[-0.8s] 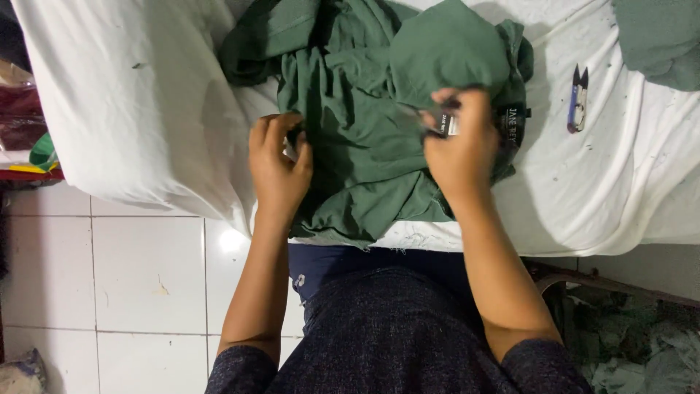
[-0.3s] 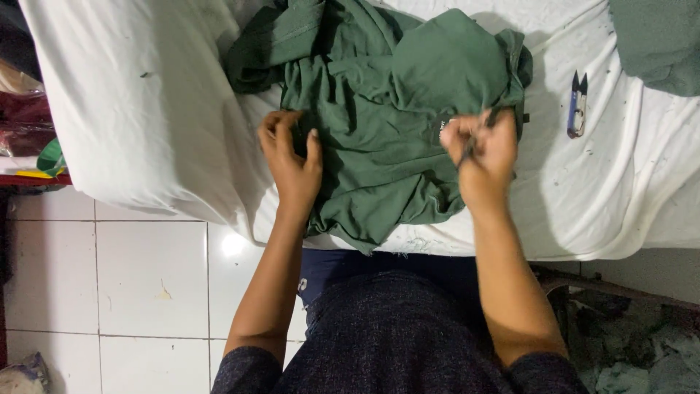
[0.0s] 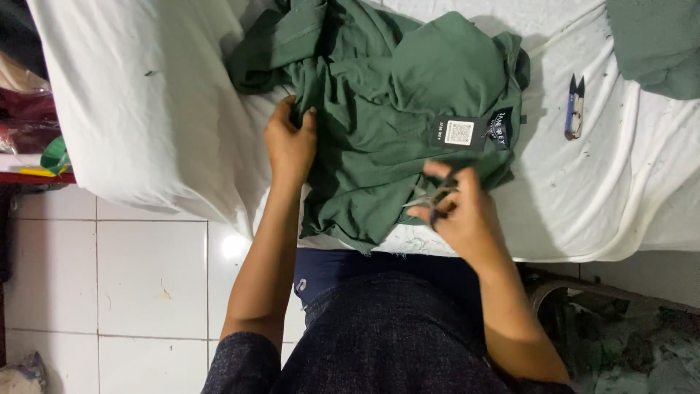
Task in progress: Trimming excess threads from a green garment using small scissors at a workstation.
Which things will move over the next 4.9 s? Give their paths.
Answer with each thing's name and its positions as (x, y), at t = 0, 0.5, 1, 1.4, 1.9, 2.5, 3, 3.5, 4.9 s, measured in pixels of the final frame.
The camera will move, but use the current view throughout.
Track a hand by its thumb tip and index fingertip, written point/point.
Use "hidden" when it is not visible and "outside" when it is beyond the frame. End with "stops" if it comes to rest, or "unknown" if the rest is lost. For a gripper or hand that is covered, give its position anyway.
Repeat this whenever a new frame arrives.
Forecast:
green garment: (377, 118) (390, 82) (389, 77) (395, 95) (412, 115) (406, 114) (419, 137) (437, 146) (391, 133)
black-handled scissors: (437, 197) (527, 78) (444, 166) (481, 175) (551, 164) (540, 201) (486, 201) (578, 189) (526, 164)
left hand: (314, 111)/(302, 98) (251, 42)/(236, 29) (300, 172)/(284, 132) (306, 196)/(298, 162) (371, 234)/(382, 210) (308, 156)/(304, 128) (327, 131)/(306, 108) (274, 116)/(275, 121) (261, 127)/(252, 99)
right hand: (411, 212)/(440, 185) (521, 93)/(542, 75) (425, 162)/(443, 148) (447, 157)/(479, 152) (512, 153)/(555, 151) (498, 197)/(536, 185) (458, 196)/(497, 188) (531, 194)/(559, 180) (482, 178)/(535, 150)

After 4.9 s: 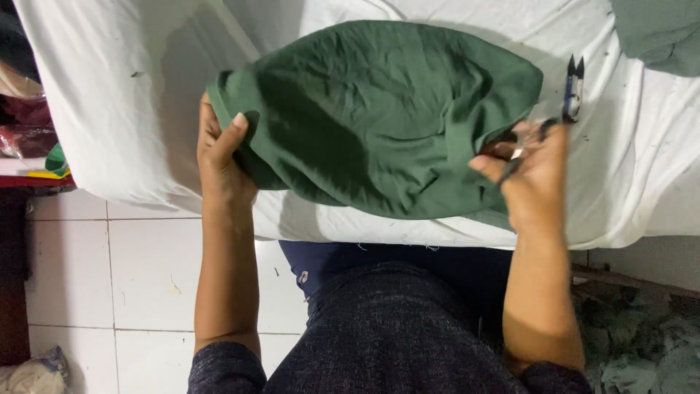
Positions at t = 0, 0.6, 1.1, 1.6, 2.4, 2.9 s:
green garment: (381, 120) (399, 159) (391, 123) (399, 139) (398, 130) (398, 130)
black-handled scissors: (522, 148) (680, 208) (519, 142) (573, 142) (441, 87) (387, 97)
left hand: (246, 119)/(237, 91) (237, 143)/(249, 117) (285, 136)/(289, 127) (267, 171)/(246, 150) (346, 141)/(331, 108) (339, 136)/(329, 111)
right hand: (476, 163)/(530, 133) (636, 204)/(661, 145) (495, 145)/(523, 130) (558, 163)/(593, 140) (413, 87)/(441, 81) (395, 100)/(400, 92)

